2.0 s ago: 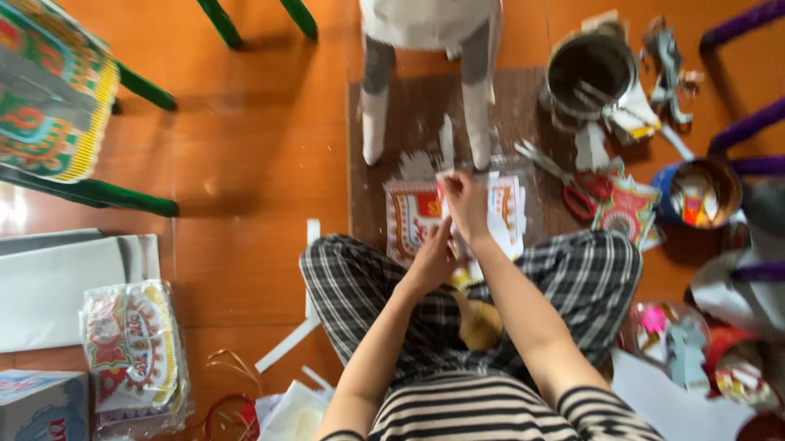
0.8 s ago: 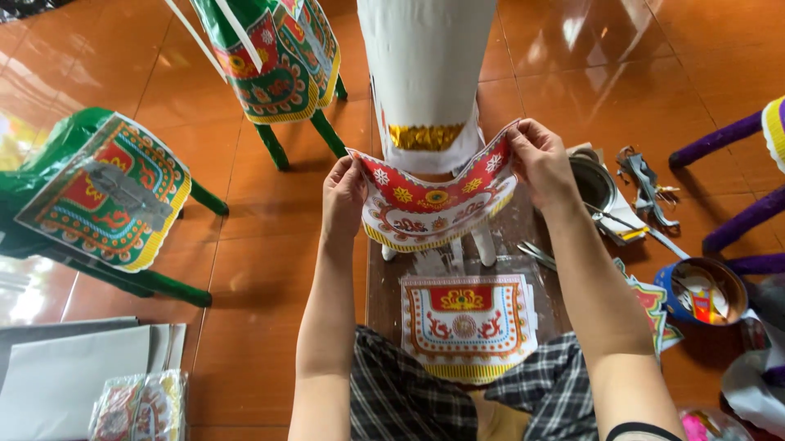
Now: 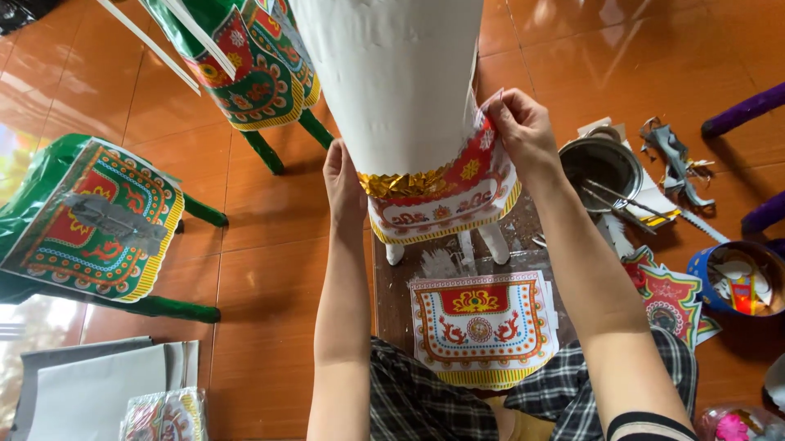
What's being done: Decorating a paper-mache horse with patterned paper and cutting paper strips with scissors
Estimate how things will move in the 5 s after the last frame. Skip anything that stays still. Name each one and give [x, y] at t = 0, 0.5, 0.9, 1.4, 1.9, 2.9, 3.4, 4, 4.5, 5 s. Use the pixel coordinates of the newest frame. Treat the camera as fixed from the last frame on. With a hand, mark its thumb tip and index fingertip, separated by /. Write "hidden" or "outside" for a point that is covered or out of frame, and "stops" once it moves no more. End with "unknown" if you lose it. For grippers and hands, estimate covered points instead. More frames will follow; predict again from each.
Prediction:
red and white patterned paper with yellow flowers: [444, 206] [442, 214] [461, 214] [473, 210] [432, 201] [432, 201] [414, 197] [429, 216] stops
left hand: [343, 141]/[355, 145] [344, 156]/[348, 139] [334, 191]/[343, 171] [336, 146]/[352, 123] [378, 136]/[347, 104] [387, 231]/[380, 217] [477, 201]/[485, 187] [466, 267]/[465, 258] [400, 244]/[378, 220] [362, 210]/[364, 201]
right hand: [486, 99]/[483, 114] [477, 103]/[477, 107] [473, 102]/[474, 99] [476, 104]/[472, 79] [456, 107]/[491, 55] [484, 192]/[496, 178] [473, 204]/[484, 186] [485, 211]/[490, 200] [471, 194]/[481, 166] [425, 280]/[422, 274]

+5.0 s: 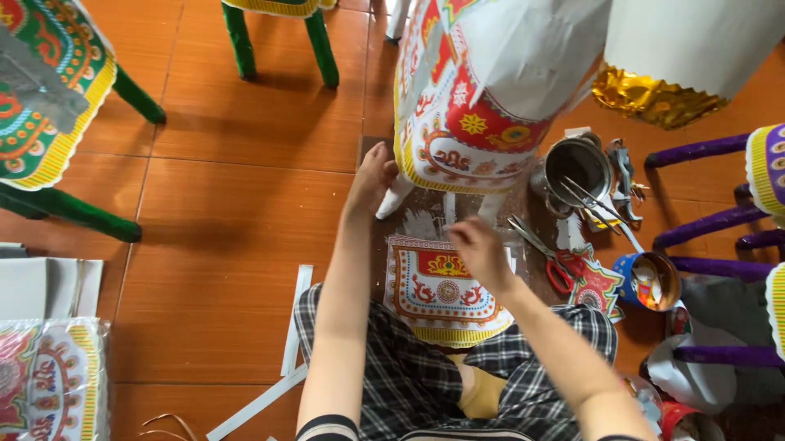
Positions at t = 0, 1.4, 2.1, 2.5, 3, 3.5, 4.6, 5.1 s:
long dark glue brush: [589, 208] [589, 208] [556, 226] [728, 146] [765, 122] [721, 127] outside outside
left hand: [387, 148]/[383, 140] [359, 286]/[370, 268] [436, 258]/[441, 243] [606, 179]/[563, 108] [572, 159]/[569, 132] [569, 159]/[561, 122] [596, 174]/[590, 146] [599, 183]/[584, 141]
right hand: [450, 233]/[449, 227] [572, 216]/[571, 211] [552, 233]/[542, 233] [708, 196]/[709, 181] [749, 174]/[748, 159] [718, 156]/[722, 149] outside outside

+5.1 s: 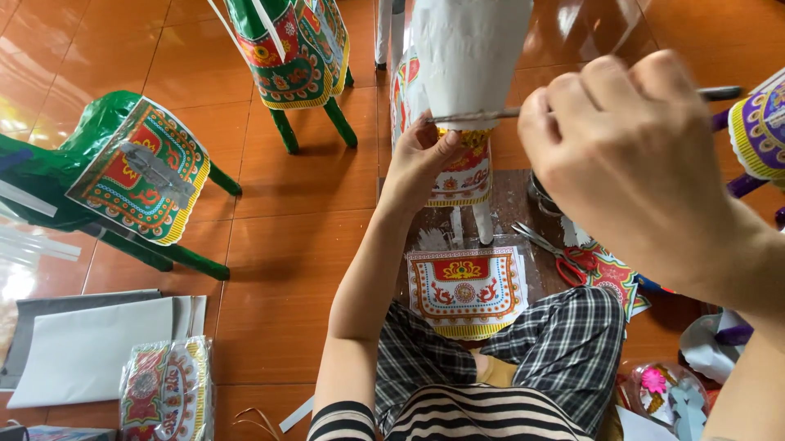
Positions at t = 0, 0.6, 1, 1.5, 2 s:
long dark glue brush: [564, 107] [525, 150] [487, 160] [443, 186] [467, 181]
left hand: [455, 137]/[456, 114] [428, 137]/[447, 119] [418, 133]/[428, 112] [376, 118]/[420, 111] [408, 134]/[416, 113]
right hand: [573, 92]/[566, 79] [579, 169]/[572, 157] [508, 198]/[496, 194] [453, 244]/[448, 241] [482, 222]/[467, 220]

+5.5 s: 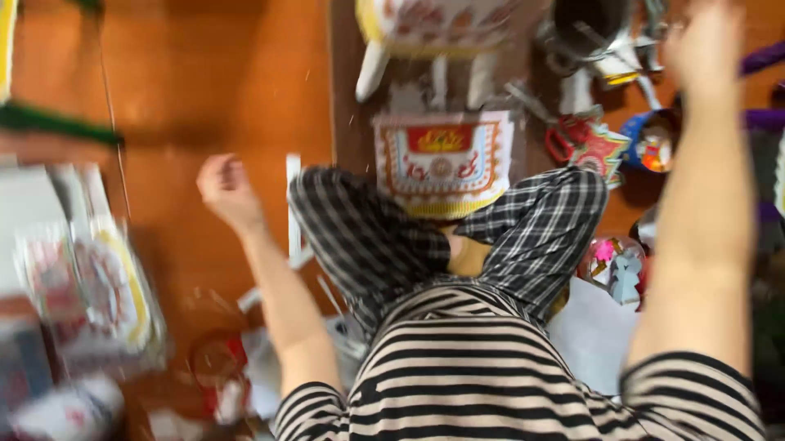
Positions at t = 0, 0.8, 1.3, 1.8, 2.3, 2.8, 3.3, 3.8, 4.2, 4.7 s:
long blue zigzag paper strip with white back: [649, 93] hidden hidden hidden hidden hidden [632, 109] [682, 84] [441, 194] [370, 242]
second blue paper strip with white back: hidden hidden hidden hidden hidden hidden hidden hidden [435, 221] [330, 261]
white paper sheet with yellowish patch: hidden [223, 426] [230, 409] [242, 391] stops
left hand: [236, 168]/[233, 160] [230, 354]/[219, 352] [206, 385]/[200, 385] [225, 255]/[222, 249] [334, 185]/[333, 181] [330, 177]/[329, 177] [319, 191]/[314, 191] [338, 179]/[336, 177] [433, 201]/[426, 187] [345, 250]/[332, 218]

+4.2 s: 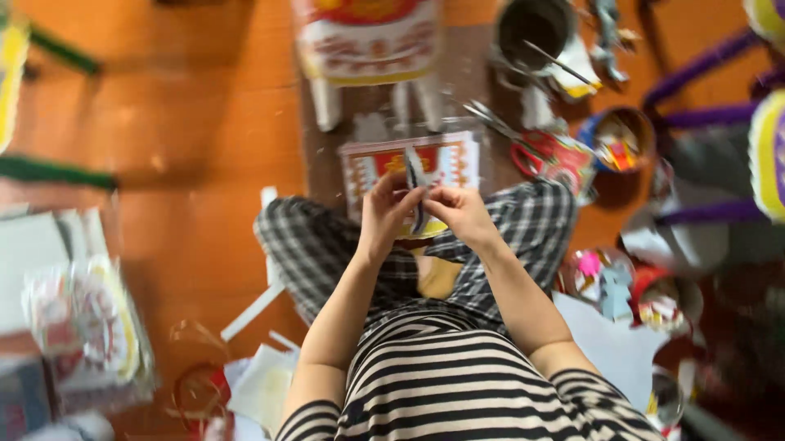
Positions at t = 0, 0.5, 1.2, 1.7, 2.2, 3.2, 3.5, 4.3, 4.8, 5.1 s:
long blue zigzag paper strip with white back: [417, 186] [369, 215] [453, 197] [393, 166] [319, 156] [393, 29] [411, 20] [358, 40] [338, 43] [338, 33]
second blue paper strip with white back: [418, 214] [325, 248] [172, 267] [222, 320] stops
left hand: [423, 192]/[415, 178] [338, 251]/[320, 220] [180, 282]/[177, 274] [388, 179]/[389, 157] [286, 148]/[270, 128] [18, 20]/[24, 6] outside outside outside outside
right hand: [422, 204]/[424, 204] [401, 199]/[393, 176] [445, 176]/[443, 168] [392, 169]/[398, 163] [410, 178]/[409, 174] outside outside outside outside outside

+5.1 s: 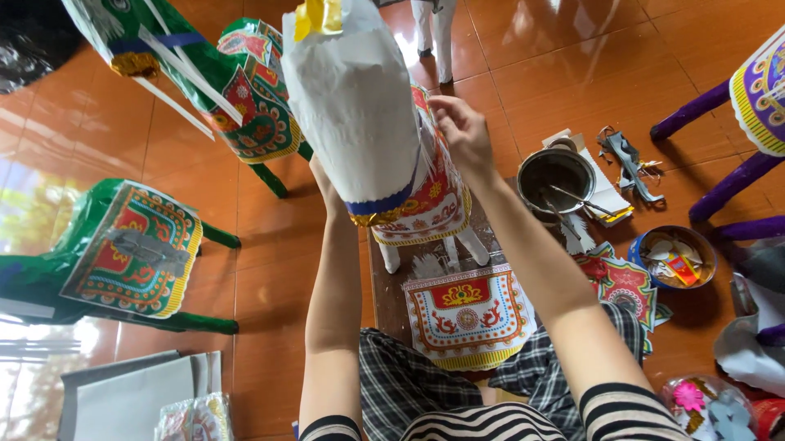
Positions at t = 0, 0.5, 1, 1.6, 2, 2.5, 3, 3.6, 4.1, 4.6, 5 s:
long blue zigzag paper strip with white back: [383, 203] [386, 196] [386, 199] [364, 169] stops
white fringed paper strip: [315, 388] [315, 388] [315, 388] [315, 388] [315, 388] [268, 361] [253, 362] [314, 315] [345, 315] [396, 272] [415, 222]
second white fringed paper strip: hidden hidden hidden hidden hidden hidden [315, 359] [358, 323] [292, 368] [288, 397] [288, 397]
left hand: [340, 146]/[350, 138] [335, 154]/[364, 147] [332, 150]/[359, 139] [270, 233]/[276, 219] [256, 401]/[255, 399] [306, 341]/[305, 333] [297, 330]/[289, 324] [338, 304]/[332, 296] [252, 370]/[257, 360] [404, 286]/[399, 277] [396, 265]/[395, 271]
right hand: [433, 114]/[425, 100] [428, 127]/[413, 107] [438, 133]/[410, 117] [465, 183]/[459, 173] [461, 285]/[463, 289] [440, 305]/[436, 302] [416, 320]/[415, 318] [341, 300]/[342, 297] [382, 289]/[380, 287] [413, 277]/[415, 269] [506, 208]/[501, 201]

